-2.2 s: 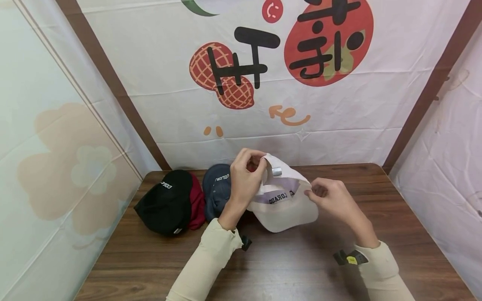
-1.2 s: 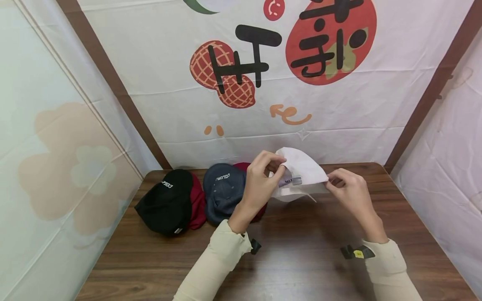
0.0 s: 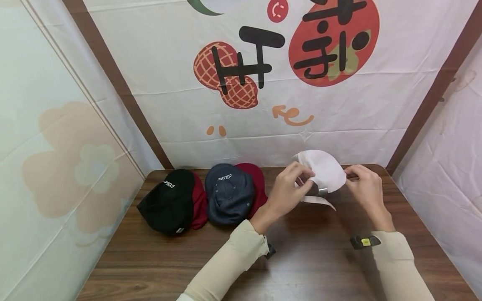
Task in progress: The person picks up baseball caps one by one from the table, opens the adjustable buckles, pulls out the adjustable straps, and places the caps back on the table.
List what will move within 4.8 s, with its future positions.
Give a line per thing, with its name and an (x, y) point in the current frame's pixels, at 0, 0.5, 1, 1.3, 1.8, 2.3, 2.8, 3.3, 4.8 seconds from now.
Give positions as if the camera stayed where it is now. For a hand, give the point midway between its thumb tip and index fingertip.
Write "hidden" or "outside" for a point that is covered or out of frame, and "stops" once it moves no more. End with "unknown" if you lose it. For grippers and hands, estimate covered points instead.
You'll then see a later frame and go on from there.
white baseball cap: (320, 173) (324, 175) (323, 181) (324, 186) (319, 189) stops
left hand: (301, 178) (308, 184) (314, 192) (314, 198) (320, 208) (320, 210) (311, 210) (303, 205) (247, 181)
right hand: (333, 174) (337, 174) (339, 181) (338, 185) (333, 189) (334, 189) (334, 187) (330, 181) (274, 191)

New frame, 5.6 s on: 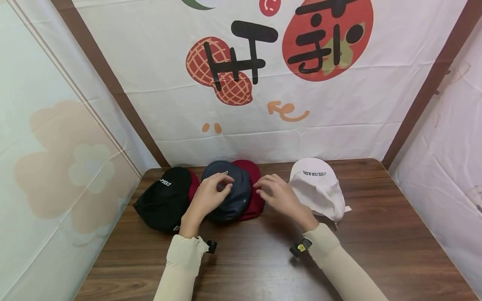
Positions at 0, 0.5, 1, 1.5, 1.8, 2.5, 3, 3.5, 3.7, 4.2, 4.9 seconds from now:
blue-gray baseball cap: (227, 191) (227, 191) (227, 191) (227, 192) (228, 192) (233, 193) (241, 192) (248, 191) (251, 190) (261, 188) (264, 182)
left hand: (223, 183) (218, 192) (218, 199) (215, 193) (212, 189) (215, 180) (221, 175) (228, 173) (232, 172) (239, 169) (237, 163)
right hand: (246, 188) (237, 190) (237, 193) (238, 189) (237, 185) (243, 177) (252, 174) (262, 170) (265, 170) (273, 172) (279, 184)

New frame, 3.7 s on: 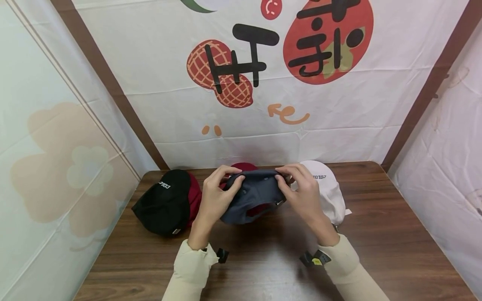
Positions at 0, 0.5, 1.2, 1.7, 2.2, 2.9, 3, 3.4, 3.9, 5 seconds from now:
blue-gray baseball cap: (252, 193) (262, 191) (265, 185) (270, 187) (271, 188) (274, 189) (274, 189) (277, 187) (282, 188) (289, 206)
left hand: (233, 175) (240, 172) (239, 166) (241, 168) (240, 169) (243, 169) (242, 168) (241, 167) (267, 176) (279, 176)
right hand: (267, 173) (275, 175) (280, 186) (287, 182) (300, 177) (294, 175) (296, 175) (295, 174) (292, 173) (291, 173)

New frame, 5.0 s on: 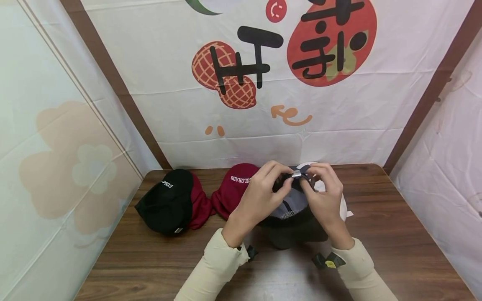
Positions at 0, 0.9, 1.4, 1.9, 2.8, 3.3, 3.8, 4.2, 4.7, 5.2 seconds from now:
blue-gray baseball cap: (291, 206) (293, 206) (292, 206) (292, 206) (290, 206) (290, 207) (288, 205) (289, 205) (288, 207) (286, 218)
left hand: (282, 177) (282, 177) (279, 177) (276, 176) (274, 175) (274, 175) (266, 170) (266, 170) (267, 170) (269, 175)
right hand: (294, 174) (288, 175) (284, 178) (283, 178) (283, 179) (283, 179) (288, 177) (289, 176) (283, 177) (281, 178)

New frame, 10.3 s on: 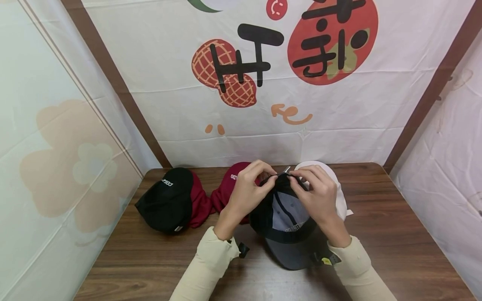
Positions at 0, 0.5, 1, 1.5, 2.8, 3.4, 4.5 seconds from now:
blue-gray baseball cap: (287, 219) (291, 217) (291, 217) (292, 217) (290, 219) (285, 220) (271, 211)
left hand: (266, 176) (256, 173) (250, 173) (253, 176) (265, 183) (257, 176) (240, 167)
right hand: (281, 174) (288, 171) (289, 171) (290, 171) (285, 174) (282, 178) (286, 197)

